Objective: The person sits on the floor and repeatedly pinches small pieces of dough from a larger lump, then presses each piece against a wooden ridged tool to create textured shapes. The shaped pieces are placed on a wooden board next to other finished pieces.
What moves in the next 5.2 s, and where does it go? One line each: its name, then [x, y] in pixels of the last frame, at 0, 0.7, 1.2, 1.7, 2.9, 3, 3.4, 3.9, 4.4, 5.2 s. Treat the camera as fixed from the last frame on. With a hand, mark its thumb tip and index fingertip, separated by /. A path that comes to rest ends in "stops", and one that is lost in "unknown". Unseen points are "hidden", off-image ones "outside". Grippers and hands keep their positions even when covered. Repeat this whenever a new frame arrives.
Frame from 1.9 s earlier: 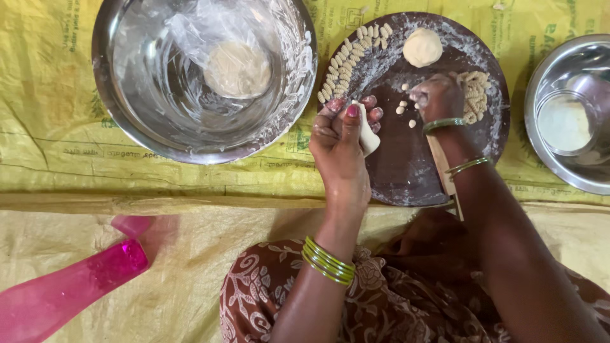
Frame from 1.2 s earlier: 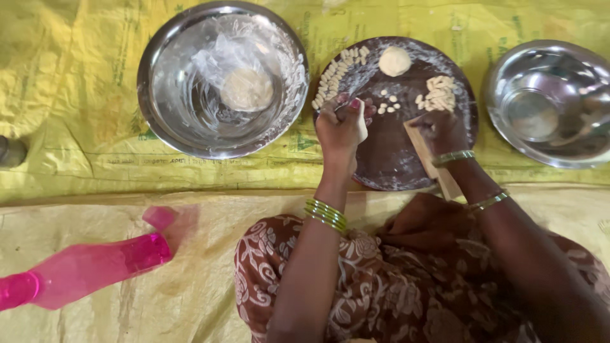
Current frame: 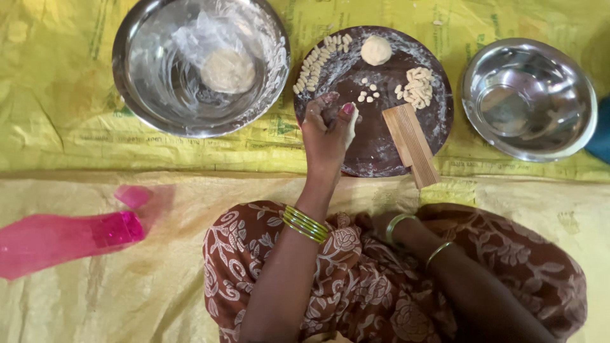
elongated dough lump: [351, 128] [364, 148] [365, 158] [371, 145] [378, 139] [378, 139] [363, 159] [375, 137] [370, 133] [369, 127]
left hand: [352, 107]/[339, 100] [376, 126]/[363, 111] [381, 140]/[357, 124] [380, 147]/[370, 130] [376, 140]/[372, 135] [377, 138]/[374, 136] [374, 140]/[375, 139] [374, 139]/[374, 142] [370, 135]/[369, 137] [369, 130]/[369, 132]
right hand: [376, 233]/[379, 228] [385, 148]/[380, 139] [379, 147]/[377, 136] [385, 144]/[382, 140] [384, 144]/[383, 129] [384, 144]/[384, 132] [384, 141]/[384, 134] [387, 136]/[388, 129] [415, 117]/[412, 109] [419, 113]/[413, 111]

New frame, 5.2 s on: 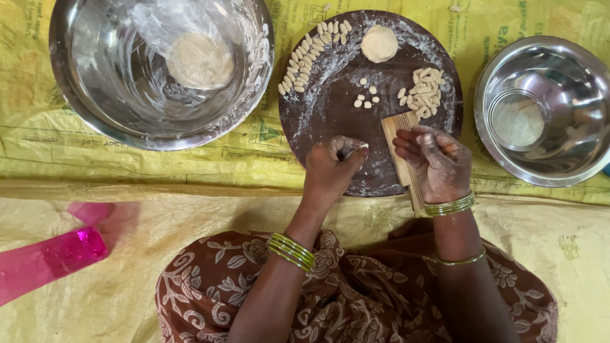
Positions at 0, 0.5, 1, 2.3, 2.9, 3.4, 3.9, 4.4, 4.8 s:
elongated dough lump: [362, 147] [361, 147] [362, 146] [345, 124] [358, 193] [356, 195] [352, 191] [348, 187] [350, 184]
small dough pellet: [420, 139] [415, 142] [414, 138] [397, 78] [391, 81] stops
left hand: [362, 151]/[362, 151] [362, 150]/[360, 149] [360, 149]/[360, 147] [350, 125]/[348, 122] [384, 175]/[370, 139] [387, 179]/[379, 158] [388, 176]/[385, 176] [372, 157]/[370, 158] [367, 153]/[366, 153]
right hand: [425, 136]/[418, 131] [425, 140]/[419, 136] [418, 143]/[417, 130] [385, 88]/[376, 87] [381, 189]/[390, 162] [388, 176]/[390, 166] [395, 171]/[398, 165] [426, 152]/[426, 140] [417, 156]/[419, 142]

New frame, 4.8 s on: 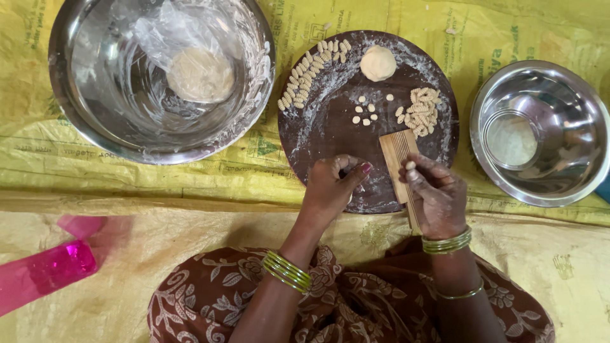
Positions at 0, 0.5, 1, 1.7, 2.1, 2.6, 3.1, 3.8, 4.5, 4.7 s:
elongated dough lump: [349, 198] [348, 194] [347, 191] [365, 175] [368, 184] [358, 178] [365, 176] [360, 178] [360, 188] [361, 190]
small dough pellet: [411, 166] [402, 171] [407, 173] hidden hidden [391, 164] hidden hidden [385, 113] [385, 113]
left hand: [367, 168]/[365, 168] [367, 164]/[365, 166] [361, 164]/[359, 166] [365, 174]/[356, 149] [370, 185]/[363, 165] [361, 176]/[355, 166] [366, 177]/[361, 168] [365, 175]/[361, 163] [370, 172]/[354, 151] [373, 178]/[356, 151]
right hand: [415, 172]/[417, 158] [408, 171]/[407, 161] [414, 176]/[414, 165] [389, 180]/[392, 170] [379, 182]/[379, 175] [396, 162]/[394, 158] [395, 169]/[393, 164] [394, 168]/[396, 156] [382, 177]/[379, 159] [369, 197]/[373, 173]

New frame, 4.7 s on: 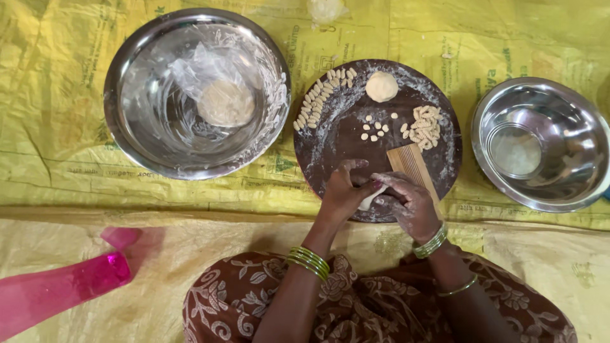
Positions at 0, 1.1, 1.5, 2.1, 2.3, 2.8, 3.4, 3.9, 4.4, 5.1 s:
elongated dough lump: [369, 198] [366, 209] [365, 213] [352, 192] [351, 193] [351, 193] [350, 172] [358, 168] [352, 172] [357, 212]
small dough pellet: hidden hidden [402, 198] [415, 181] [414, 182] [414, 180] [414, 178] [389, 185] [384, 190] [370, 150]
left hand: [379, 186]/[362, 164] [395, 193]/[392, 187] [396, 195]/[394, 191] [363, 168]/[361, 169] [359, 166]/[357, 167] [360, 167]/[355, 169] [352, 177]/[350, 167] [358, 172]/[358, 160] [357, 172]/[355, 161] [380, 189]/[377, 181]
right hand: [376, 202]/[378, 179] [401, 197]/[400, 188] [409, 197]/[400, 192] [424, 187]/[416, 173] [425, 180]/[414, 181] [416, 179]/[409, 177] [418, 177]/[407, 179] [393, 179]/[386, 181] [384, 192]/[383, 184] [386, 197]/[389, 178]

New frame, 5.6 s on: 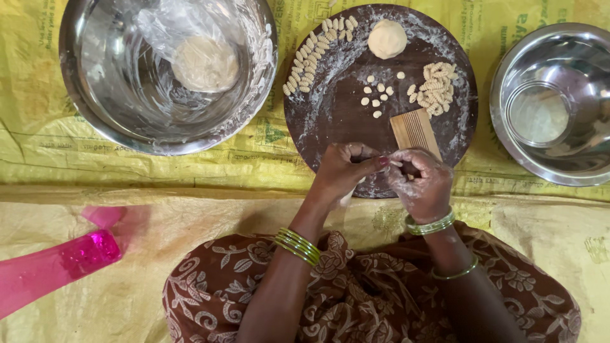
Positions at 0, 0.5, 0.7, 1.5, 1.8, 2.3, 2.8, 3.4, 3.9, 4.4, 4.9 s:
elongated dough lump: [347, 195] [348, 156] [343, 157] [346, 140] [344, 138] [351, 134] [329, 145] stops
small dough pellet: [396, 163] [415, 146] [416, 142] [417, 144] [411, 145] [412, 140] [394, 152] [390, 154] [389, 150] [394, 150] [407, 115]
left hand: [384, 162]/[381, 164] [355, 132]/[356, 132] [346, 134]/[344, 134] [352, 139]/[345, 127] [351, 138]/[343, 128] [361, 159]/[341, 126] [382, 162]/[390, 145] [384, 153]/[388, 145] [347, 126]/[344, 123] [363, 136]/[361, 129] [380, 141]/[372, 136]
right hand: [391, 162]/[396, 155] [419, 143]/[420, 135] [422, 148]/[420, 135] [421, 142]/[415, 138] [418, 146]/[416, 135] [419, 143]/[414, 138] [403, 151]/[398, 147] [397, 154]/[395, 150] [400, 152]/[400, 148] [401, 152]/[393, 147] [416, 105]/[417, 108]

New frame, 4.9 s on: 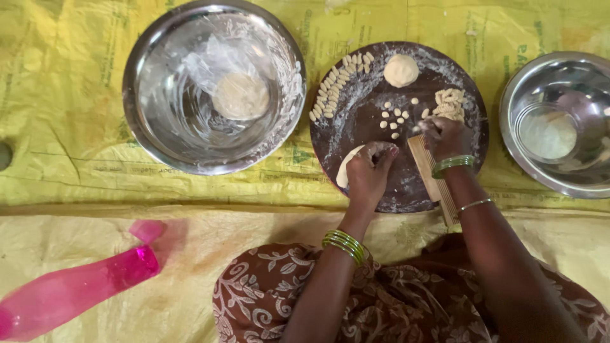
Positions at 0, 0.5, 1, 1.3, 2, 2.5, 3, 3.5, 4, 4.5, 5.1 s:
elongated dough lump: [347, 166] [347, 166] [347, 166] [347, 166] [347, 166] [347, 166] [359, 142] [379, 172] [394, 196] [391, 198] [395, 185]
small dough pellet: [417, 129] [405, 124] stops
left hand: [394, 152]/[387, 147] [410, 180]/[406, 173] [498, 342]/outside outside outside [437, 235]/[461, 248] [364, 149]/[352, 130] [387, 176]/[381, 155] [412, 197]/[403, 185] [411, 199]/[403, 205] [406, 187]/[392, 199]
right hand: [424, 120]/[425, 122] [414, 187]/[411, 179] [422, 180]/[410, 189] [422, 182]/[410, 189] [411, 186]/[408, 178] [414, 178]/[407, 183] [414, 184]/[412, 182] [428, 179]/[424, 175] [430, 201]/[432, 179] [416, 202]/[417, 190] [422, 182]/[424, 172]

